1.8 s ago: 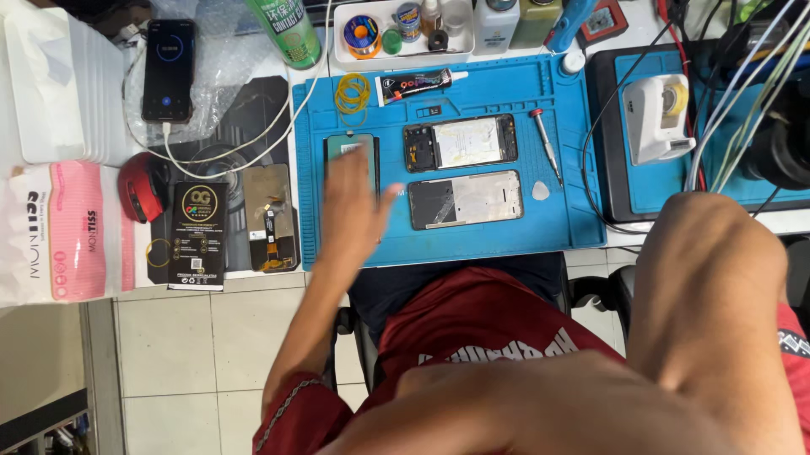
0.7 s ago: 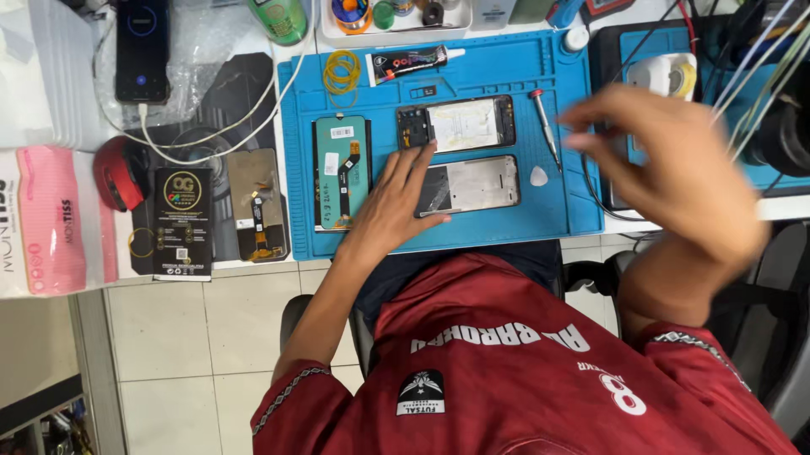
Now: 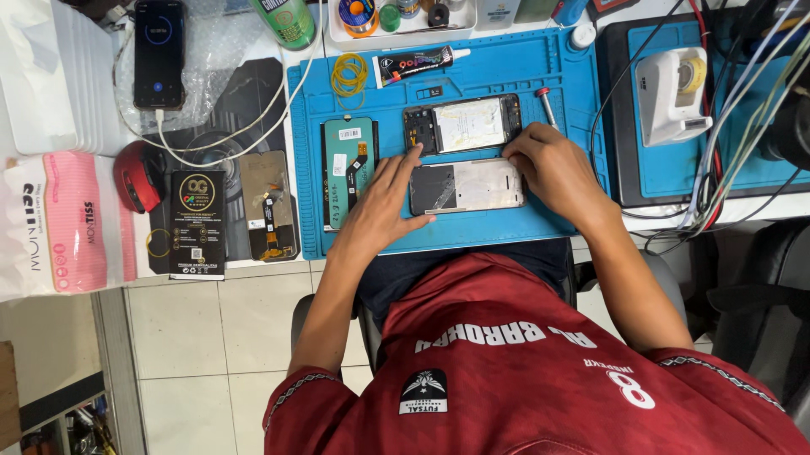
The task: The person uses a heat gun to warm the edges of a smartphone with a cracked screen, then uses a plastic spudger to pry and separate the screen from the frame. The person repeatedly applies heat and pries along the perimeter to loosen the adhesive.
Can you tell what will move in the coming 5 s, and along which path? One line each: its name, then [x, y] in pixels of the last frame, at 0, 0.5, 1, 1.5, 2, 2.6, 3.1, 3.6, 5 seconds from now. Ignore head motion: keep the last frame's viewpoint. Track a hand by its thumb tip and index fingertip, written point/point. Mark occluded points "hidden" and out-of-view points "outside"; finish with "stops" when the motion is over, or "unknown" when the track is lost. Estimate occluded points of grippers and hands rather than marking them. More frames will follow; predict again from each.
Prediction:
black and silver phone frame: [466, 186] [436, 125] [449, 102] [460, 101] [455, 100] [436, 94] [422, 95] [413, 95] [423, 99]
blue rotary tool with metal tip: [571, 11] [571, 11] [571, 11] outside [543, 139] [452, 189] [462, 194] [454, 210] [451, 205]
left hand: [432, 226]/[416, 144] [400, 122]/[422, 67] [386, 75]/[481, 45] [405, 70]/[495, 55] [405, 75]/[479, 69] [377, 92]/[417, 31] [360, 104]/[385, 38] [354, 122]/[365, 54] [365, 118]/[369, 54]
right hand: [513, 162]/[508, 153] [505, 148]/[503, 130] outside outside [531, 160]/[547, 107] [453, 199]/[470, 143] [459, 202]/[479, 146] [452, 213]/[462, 157] [447, 218]/[454, 157]

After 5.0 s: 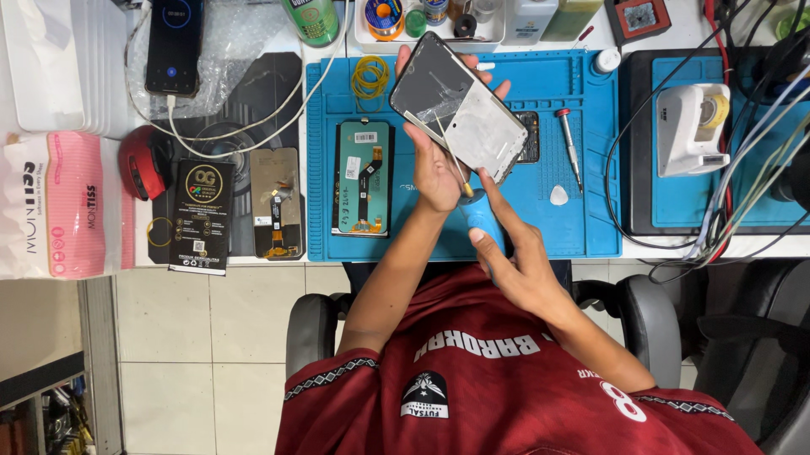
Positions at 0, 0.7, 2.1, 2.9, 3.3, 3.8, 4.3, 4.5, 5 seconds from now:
black and silver phone frame: [458, 110] [458, 112] [465, 113] [463, 113] [456, 120] [457, 123] [477, 129] [480, 132] [464, 118]
blue rotary tool with metal tip: [483, 224] [482, 224] [484, 224] [484, 228] [498, 220] [498, 219] [521, 196] [523, 193] [490, 219]
left hand: [400, 126]/[408, 59] [401, 126]/[421, 58] [409, 127]/[423, 61] [413, 133]/[421, 62] [402, 133]/[426, 61] [404, 124]/[435, 55] [429, 111]/[475, 58] [433, 112]/[479, 60] [419, 122]/[449, 58]
right hand: [471, 233]/[483, 171] [472, 234]/[482, 173] [472, 234]/[485, 173] [473, 237]/[487, 177] [487, 227]/[503, 170] [489, 224]/[500, 170] [510, 203]/[524, 150] [513, 201]/[525, 148] [480, 229]/[494, 171]

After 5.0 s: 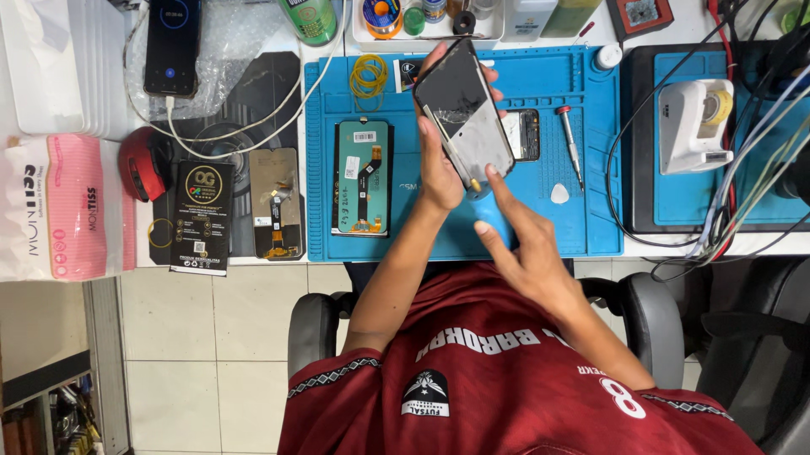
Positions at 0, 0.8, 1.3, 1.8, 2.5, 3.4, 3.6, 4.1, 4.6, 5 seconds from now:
left hand: [417, 121]/[447, 56] [419, 135]/[429, 64] [418, 137]/[429, 67] [412, 142]/[424, 69] [422, 153]/[408, 75] [424, 157]/[412, 78] [424, 158]/[413, 77] stops

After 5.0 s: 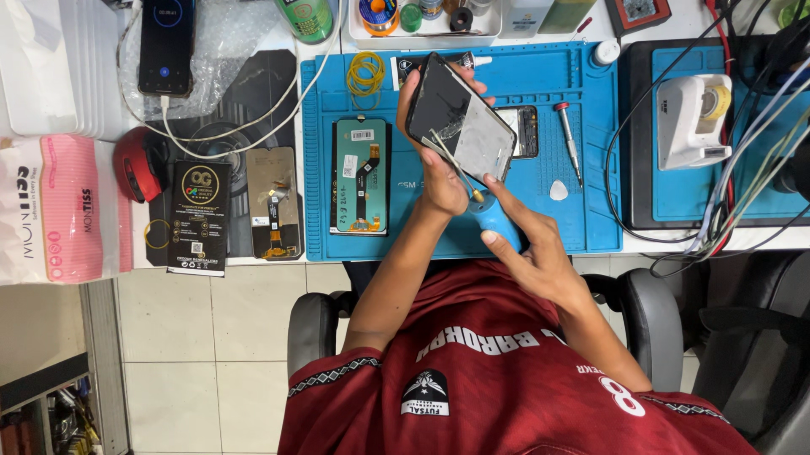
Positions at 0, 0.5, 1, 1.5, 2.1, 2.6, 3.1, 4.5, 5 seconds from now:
blue rotary tool with metal tip: [496, 224] [501, 224] [497, 222] [500, 222] [500, 220] [501, 223] [512, 218] [502, 226] [501, 225]
right hand: [486, 236]/[493, 179] [492, 233]/[499, 178] [488, 233]/[495, 178] [489, 232]/[499, 176] [489, 228]/[504, 173] [490, 231]/[502, 176] [499, 223]/[514, 168] [491, 237]/[498, 181] [491, 234]/[505, 179]

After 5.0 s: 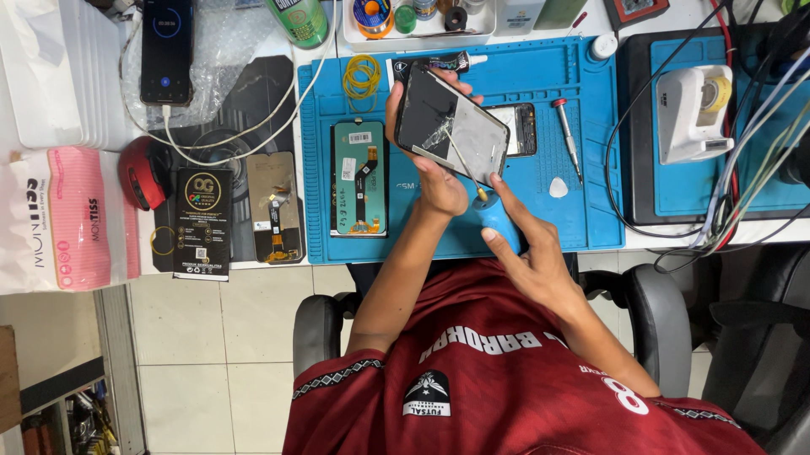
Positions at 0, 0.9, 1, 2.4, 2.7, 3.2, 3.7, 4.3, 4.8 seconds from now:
black and silver phone frame: [452, 125] [456, 127] [456, 127] [460, 128] [455, 129] [422, 109] [417, 106] [423, 111] [434, 117]
blue rotary tool with metal tip: [496, 224] [495, 221] [493, 222] [493, 221] [494, 220] [548, 214] [542, 232] stops
left hand: [419, 165]/[399, 84] [426, 166]/[407, 84] [425, 165]/[408, 83] [431, 166]/[411, 84] [424, 168]/[405, 88] [357, 107]/[400, 48] [354, 106]/[398, 48] [358, 104]/[391, 43] [369, 98]/[407, 42]
right hand: [487, 233]/[499, 177] [486, 229]/[500, 173] [484, 230]/[498, 173] [482, 229]/[500, 172] [485, 225]/[504, 169] [534, 225]/[555, 169] [528, 241]/[538, 189] stops

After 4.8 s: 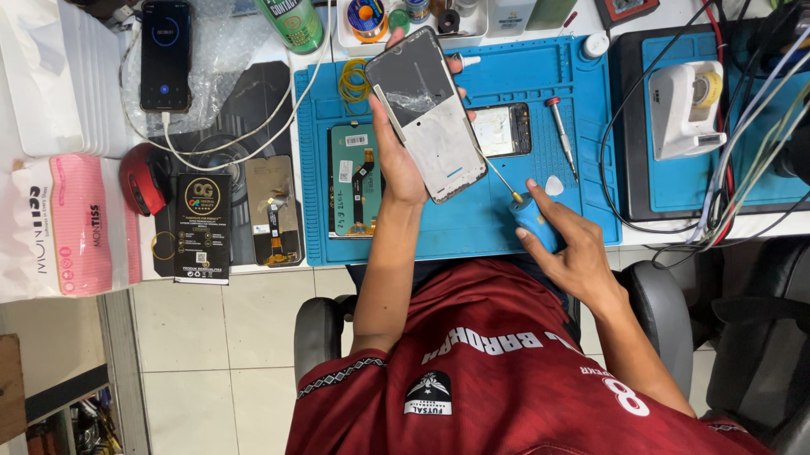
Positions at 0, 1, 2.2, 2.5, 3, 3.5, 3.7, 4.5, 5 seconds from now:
black and silver phone frame: [427, 115] [427, 120] [419, 125] [425, 131] [438, 138] [439, 139] [444, 144] stops
blue rotary tool with metal tip: [534, 224] [530, 217] [527, 223] [525, 220] [535, 204] [526, 210] [524, 207] [520, 209] [521, 215]
left hand: [362, 97]/[398, 42] [365, 103]/[397, 47] [354, 113]/[384, 57] [362, 114]/[399, 59] [378, 114]/[418, 63] [382, 117]/[423, 66] [388, 118]/[431, 71] [396, 126]/[435, 79] [392, 127]/[430, 77]
right hand: [521, 232]/[531, 180] [517, 228]/[527, 175] [514, 232]/[526, 179] [513, 228]/[525, 176] [522, 212]/[539, 159] [514, 218]/[527, 165] [512, 214]/[527, 161] [509, 217]/[528, 161] [508, 221]/[527, 167]

